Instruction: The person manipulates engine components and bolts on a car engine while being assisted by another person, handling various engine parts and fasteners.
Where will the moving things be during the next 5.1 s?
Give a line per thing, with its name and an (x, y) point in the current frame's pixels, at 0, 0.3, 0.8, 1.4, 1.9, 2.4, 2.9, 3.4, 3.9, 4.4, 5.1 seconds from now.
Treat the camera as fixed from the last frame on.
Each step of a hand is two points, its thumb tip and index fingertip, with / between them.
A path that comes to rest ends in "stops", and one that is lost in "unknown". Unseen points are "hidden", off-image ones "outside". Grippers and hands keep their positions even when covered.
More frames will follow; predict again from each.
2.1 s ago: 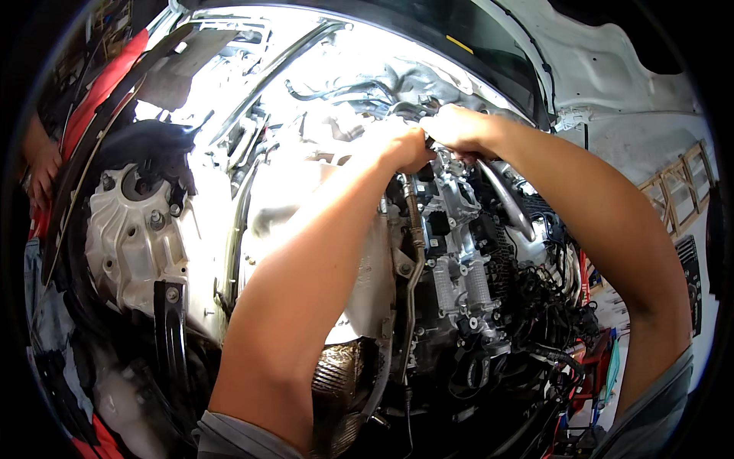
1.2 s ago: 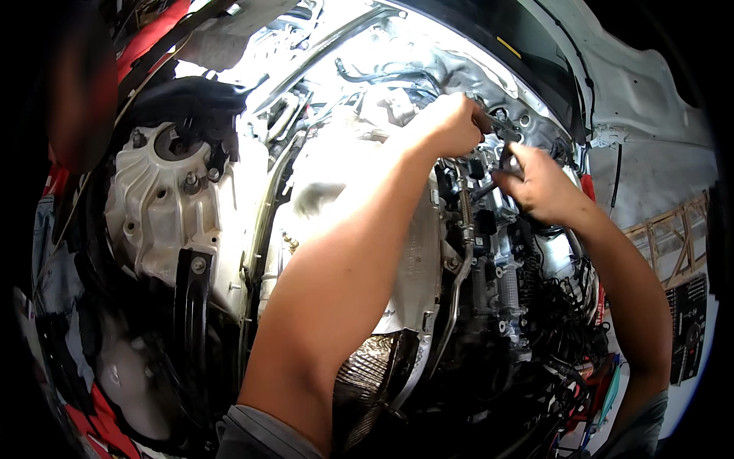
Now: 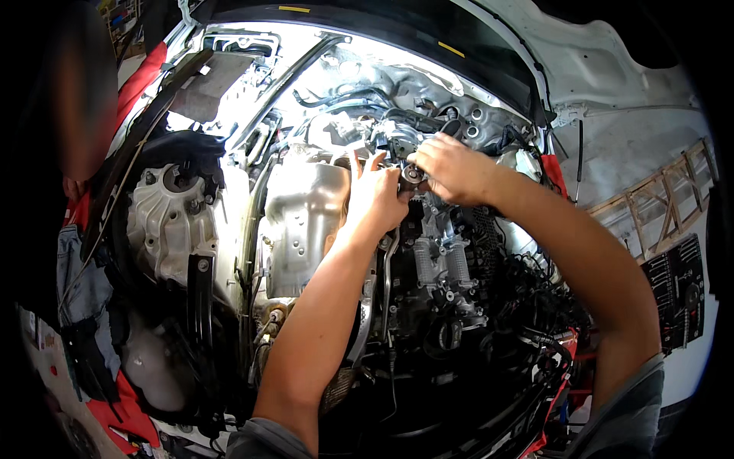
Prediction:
chrome ratchet wrench with extension: (415, 176) (406, 173) (410, 171) (396, 168) (451, 223) (401, 171) (410, 173) (413, 169) (404, 171) (411, 170) (414, 171)
left hand: (404, 196)/(397, 184) (399, 193)/(398, 184) (408, 189)/(397, 181) (397, 190)/(391, 182) (393, 190)/(392, 180) (399, 189)/(393, 177) (407, 190)/(398, 178) (409, 192)/(396, 180) (404, 186)/(391, 171) (403, 193)/(391, 168) (405, 189)/(401, 174)
right hand: (424, 180)/(416, 160) (404, 178)/(421, 174) (415, 181)/(417, 169) (404, 181)/(413, 173) (397, 178)/(411, 176) (408, 180)/(419, 172) (414, 184)/(424, 172) (409, 179)/(417, 171) (413, 185)/(421, 174) (416, 178)/(407, 161) (418, 177)/(426, 165)

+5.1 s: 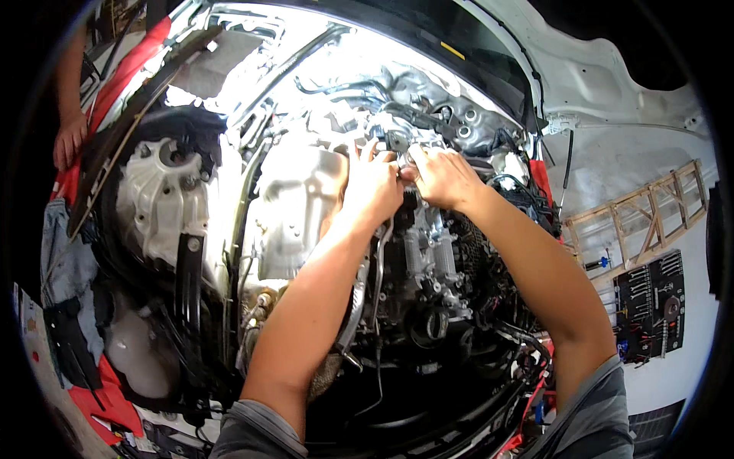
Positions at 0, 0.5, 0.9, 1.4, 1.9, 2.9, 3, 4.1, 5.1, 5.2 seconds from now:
chrome ratchet wrench with extension: (409, 164) (387, 112) (318, 107) (320, 137) (338, 124) (368, 110) (367, 108) (367, 97) outside outside
left hand: (399, 181)/(396, 167) (370, 135)/(374, 128) (316, 144)/(303, 131) (323, 148)/(314, 140) (341, 133)/(336, 128) (354, 127)/(344, 130) (354, 127)/(345, 130) (339, 127)/(331, 118) outside outside
right hand: (413, 170)/(422, 159) (392, 128)/(402, 108) (322, 117)/(346, 104) (335, 132)/(340, 131) (357, 127)/(359, 111) (365, 115)/(385, 108) (365, 114)/(384, 106) (357, 111)/(386, 93) outside outside

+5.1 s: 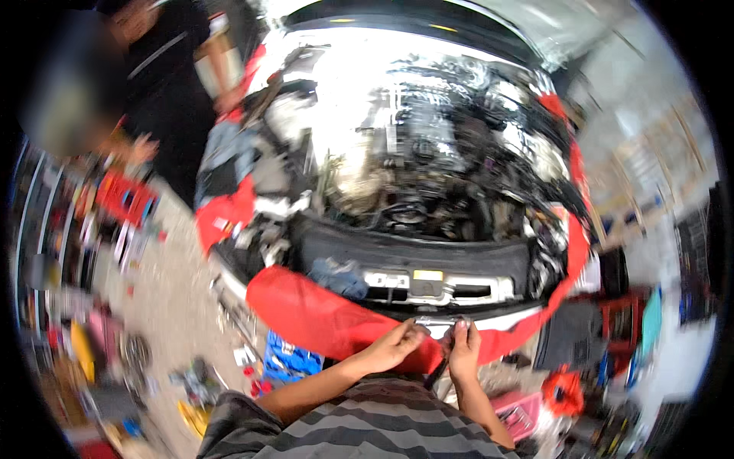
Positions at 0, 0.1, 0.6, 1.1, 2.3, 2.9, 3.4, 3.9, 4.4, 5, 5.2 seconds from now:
chrome ratchet wrench with extension: (445, 342) (433, 332) (312, 435) (291, 419) (293, 411) (293, 411) (293, 411) hidden hidden hidden hidden
offset ring spanner: hidden hidden hidden hidden hidden hidden hidden (414, 343) (437, 272) (413, 196) (419, 196)
small dark bit socket: hidden hidden hidden (339, 392) (332, 388) (334, 390) (354, 386) (418, 368) hidden hidden hidden
left hand: (426, 336)/(431, 333) (420, 352)/(416, 341) (326, 439)/(328, 443) (306, 417)/(309, 422) (305, 426)/(304, 428) (251, 432)/(250, 433) (326, 444)/(313, 433) (392, 321)/(405, 311) (426, 228)/(428, 235) (413, 185)/(415, 185) (417, 180)/(420, 182)
right hand: (462, 320)/(454, 329) (449, 308)/(436, 315) (341, 397)/(343, 396) (338, 394)/(342, 393) (333, 392)/(335, 390) (333, 391)/(336, 390) (321, 418)/(321, 421) (409, 342)/(392, 348) (437, 282)/(420, 266) (412, 202)/(411, 208) (413, 192)/(413, 198)

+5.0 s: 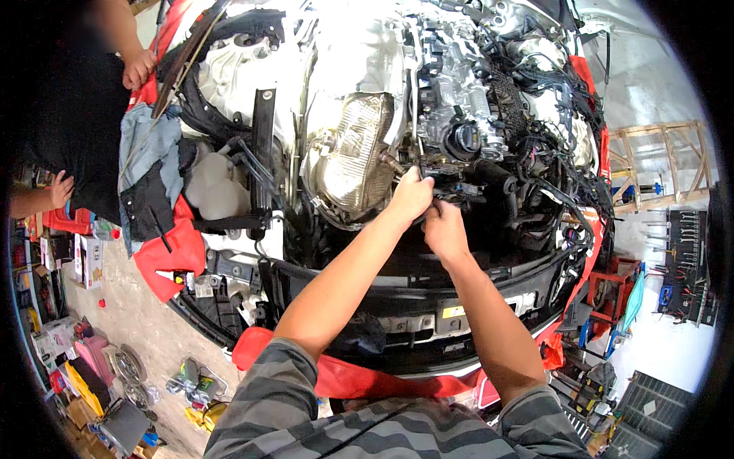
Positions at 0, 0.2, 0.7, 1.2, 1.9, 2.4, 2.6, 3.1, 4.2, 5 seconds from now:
offset ring spanner: (427, 195) (432, 190) (416, 192) (400, 193) (473, 217) (474, 215) (475, 215) (434, 181) (413, 184) (415, 174)
left hand: (426, 178)/(426, 173) (429, 165)/(429, 163) (423, 159)/(424, 163) (380, 142)/(390, 143) (359, 137)/(358, 141) (379, 140)/(385, 143) (382, 142)/(381, 144) (407, 168)/(410, 167) (415, 149)/(419, 149) (414, 146)/(423, 149)
right hand: (428, 209)/(425, 213) (427, 190)/(425, 195) (405, 196)/(409, 197) (426, 231)/(428, 224) (485, 247)/(487, 234) (487, 244)/(488, 233) (486, 244)/(487, 234) (442, 207)/(436, 210) (400, 205)/(402, 210) (411, 187)/(407, 192)

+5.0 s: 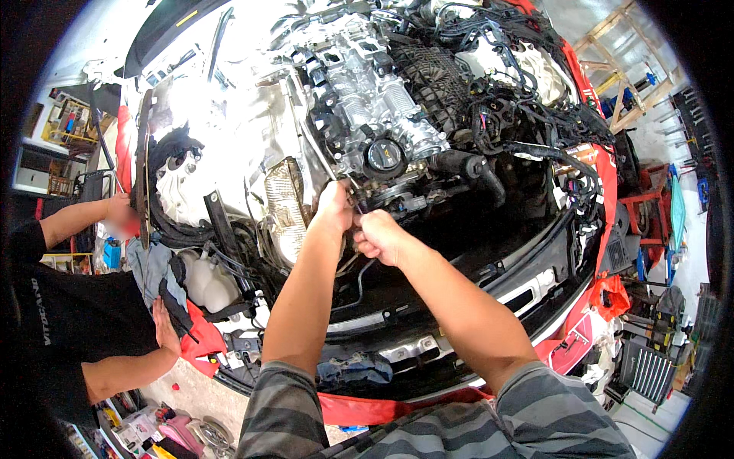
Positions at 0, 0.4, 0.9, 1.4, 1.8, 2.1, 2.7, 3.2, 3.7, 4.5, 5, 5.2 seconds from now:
left hand: (346, 181)/(356, 179) (339, 164)/(352, 171) (344, 163)/(359, 168) (342, 165)/(353, 170) (346, 166)/(356, 170) (345, 167)/(361, 171) (340, 173)/(358, 172) (340, 163)/(363, 172) (348, 159)/(357, 178) (356, 159)/(368, 161) (351, 161)/(368, 168) (334, 173)/(351, 173)
right hand: (355, 225)/(352, 232) (343, 222)/(340, 238) (352, 234)/(362, 242) (364, 246)/(367, 243) (354, 243)/(362, 242) (349, 221)/(365, 230) (353, 224)/(368, 225) (345, 220)/(360, 227) (347, 232)/(358, 241) (354, 232)/(366, 217) (358, 231)/(370, 220) (348, 231)/(358, 224)

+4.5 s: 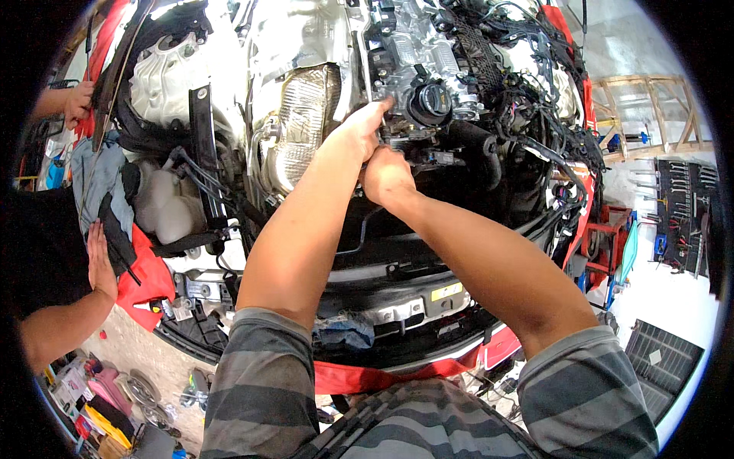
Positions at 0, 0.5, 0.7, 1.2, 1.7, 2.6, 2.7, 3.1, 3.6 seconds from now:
offset ring spanner: (380, 138) (375, 143) (374, 138) (351, 375) (300, 429) (298, 387) (299, 384) hidden hidden
small dark bit socket: hidden hidden hidden (440, 363) (462, 353) hidden hidden hidden hidden
left hand: (394, 98)/(402, 106) (385, 99)/(397, 112) (370, 103)/(382, 111) (301, 372)/(311, 360) (288, 435)/(288, 429) (303, 383)/(303, 383) (308, 380)/(308, 380) (327, 416)/(323, 412) (336, 452)/(334, 449)
right hand: (368, 173)/(381, 161) (369, 173)/(381, 165) (362, 169)/(371, 166) (435, 372)/(433, 363) (454, 357)/(452, 356) (440, 354)/(442, 355) (442, 359)/(444, 359) (449, 361)/(450, 355) (401, 345)/(401, 348)

